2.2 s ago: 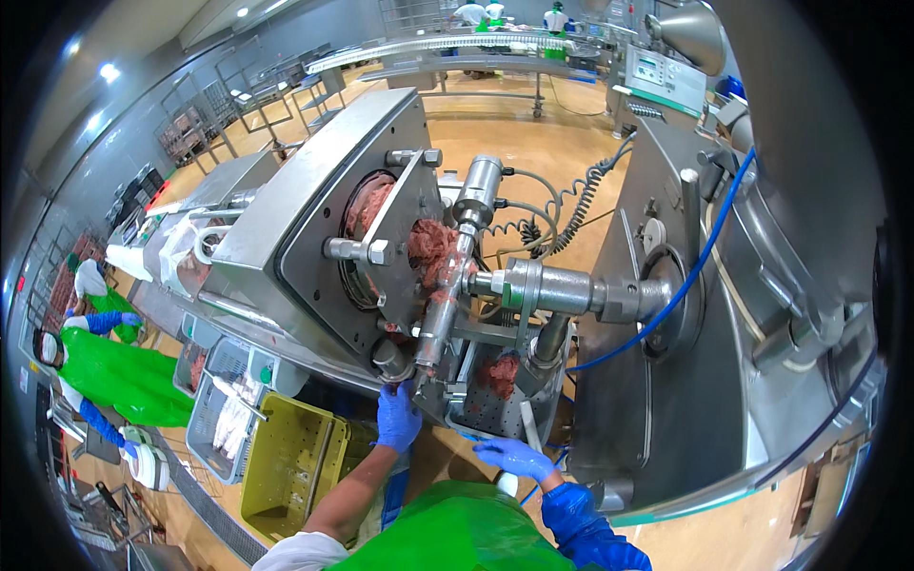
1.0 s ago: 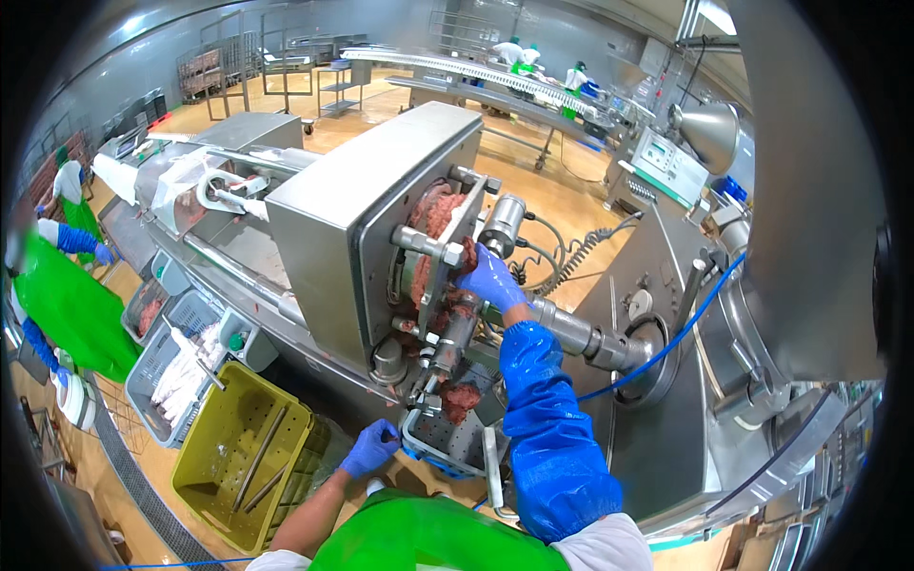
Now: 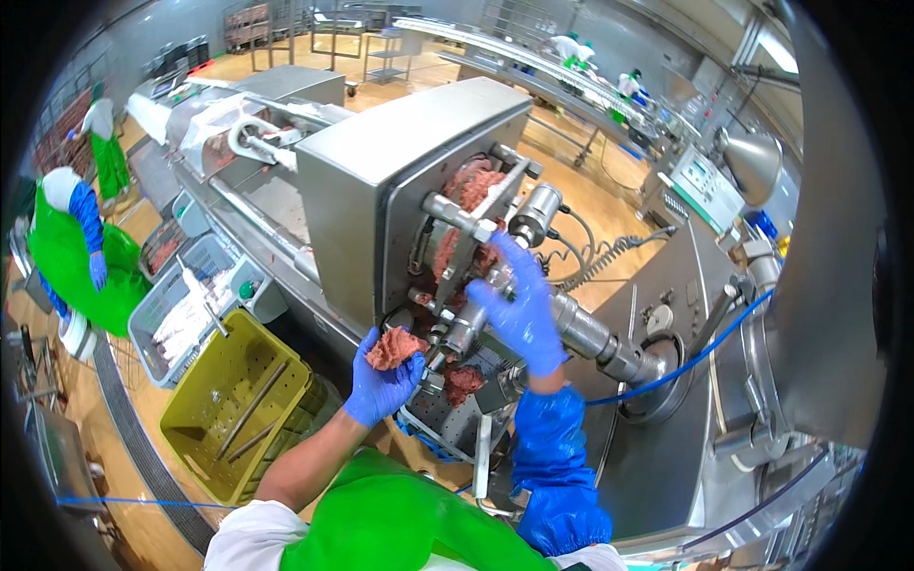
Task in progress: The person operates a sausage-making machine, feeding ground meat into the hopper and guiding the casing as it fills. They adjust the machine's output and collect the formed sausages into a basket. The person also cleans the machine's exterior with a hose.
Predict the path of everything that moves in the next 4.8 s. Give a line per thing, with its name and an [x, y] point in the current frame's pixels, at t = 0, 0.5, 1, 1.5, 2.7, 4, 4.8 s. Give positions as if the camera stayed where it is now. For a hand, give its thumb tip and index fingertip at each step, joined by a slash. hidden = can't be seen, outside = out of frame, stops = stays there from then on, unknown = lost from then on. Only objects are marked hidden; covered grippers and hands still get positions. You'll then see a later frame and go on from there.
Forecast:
clump of pink ground meat: [393, 348] [329, 378] [336, 382] [325, 383] [343, 379] [356, 383] [368, 370]
left hand: [373, 330]/[400, 331] [307, 366]/[324, 364] [312, 368]/[327, 367] [303, 369]/[316, 367] [340, 361]/[355, 362] [339, 362]/[362, 365] [335, 351]/[371, 343]
right hand: [465, 299]/[488, 245] [482, 278]/[494, 241] [487, 255]/[521, 212] [483, 251]/[492, 231] [469, 247]/[476, 230] [452, 326]/[462, 309] [444, 346]/[449, 304]

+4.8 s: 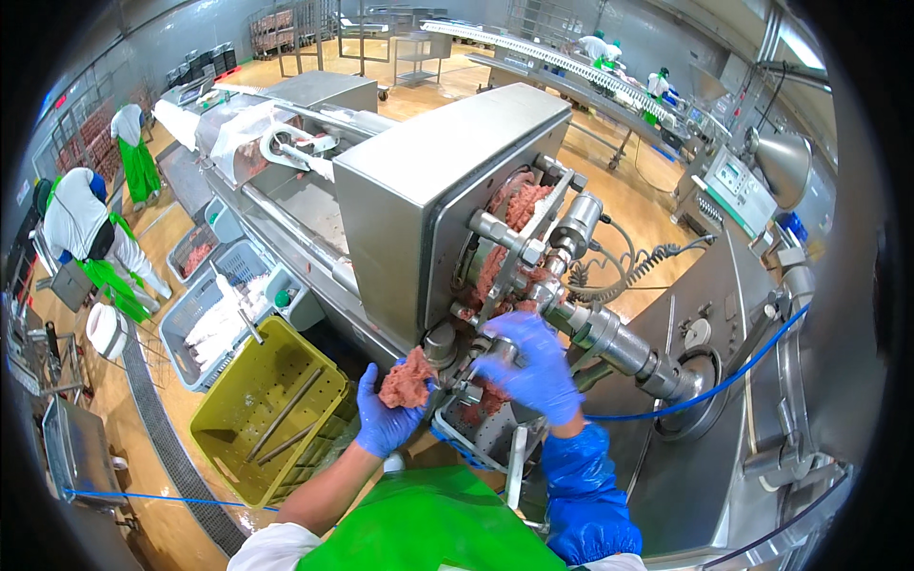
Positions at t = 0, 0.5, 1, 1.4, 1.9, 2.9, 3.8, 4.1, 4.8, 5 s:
clump of pink ground meat: [406, 383] [356, 388] [344, 389] [348, 387] [382, 402] [357, 489] [328, 468] [337, 448] [345, 445] [348, 441]
left hand: [373, 364]/[410, 357] [327, 381]/[351, 361] [317, 379]/[338, 365] [320, 376]/[338, 371] [352, 388]/[377, 374] [329, 486]/[344, 470] [298, 462]/[314, 448] [305, 438]/[325, 426] [312, 435]/[331, 423] [317, 428]/[336, 418]
right hand: [486, 365]/[493, 322] [543, 174]/[547, 177] [549, 181]/[551, 177] [562, 188]/[548, 177] [467, 358]/[462, 348] [531, 333]/[532, 318] [522, 307]/[524, 296] [519, 312]/[521, 300] [514, 316]/[513, 303] [519, 332]/[519, 316]

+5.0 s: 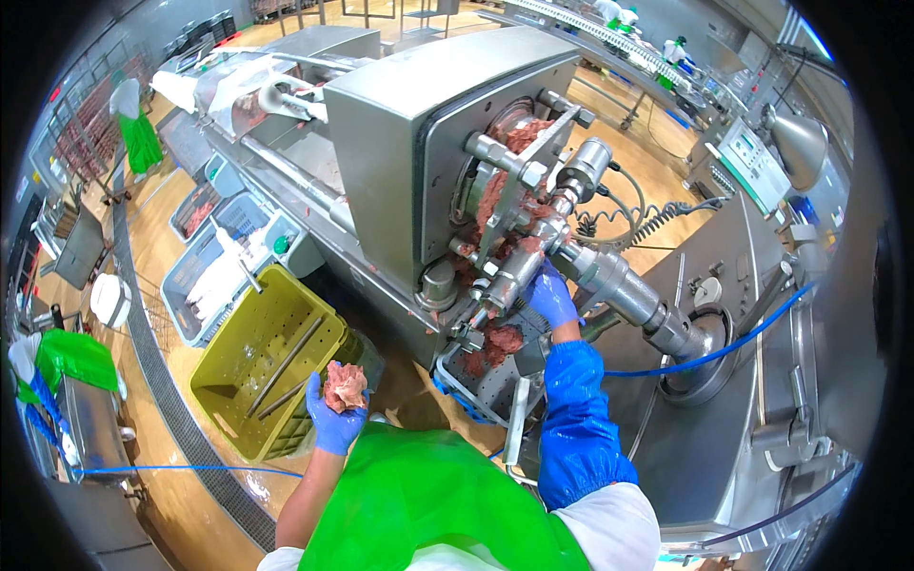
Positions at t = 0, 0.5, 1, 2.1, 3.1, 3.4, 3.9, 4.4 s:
clump of pink ground meat: [344, 387] [370, 370] [356, 374] [348, 434] [212, 404] [191, 370] [125, 373] [113, 300]
left hand: [312, 374]/[333, 363] [335, 353]/[360, 345] [328, 361]/[349, 352] [314, 426]/[336, 415] [192, 397]/[202, 389] [169, 371]/[177, 358] [118, 374]/[109, 360] [105, 325]/[98, 312]
right hand: [524, 277]/[525, 262] [526, 210]/[541, 172] [535, 200]/[542, 192] [545, 148]/[565, 129] [347, 249]/[329, 271] [202, 353]/[198, 349] [136, 358]/[127, 365] [118, 282]/[112, 292]

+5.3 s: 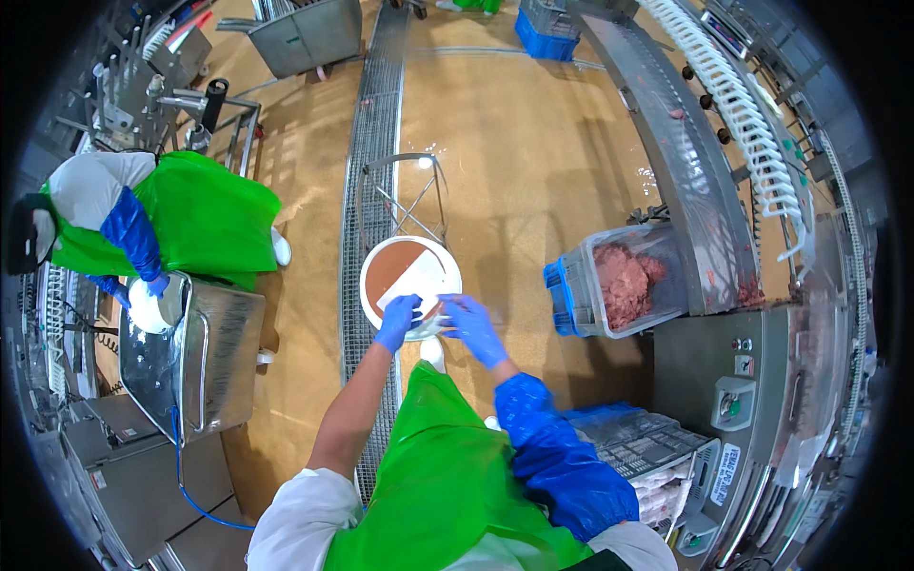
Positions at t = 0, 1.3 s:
right hand: [447, 307]/[444, 302] [432, 265]/[436, 283]

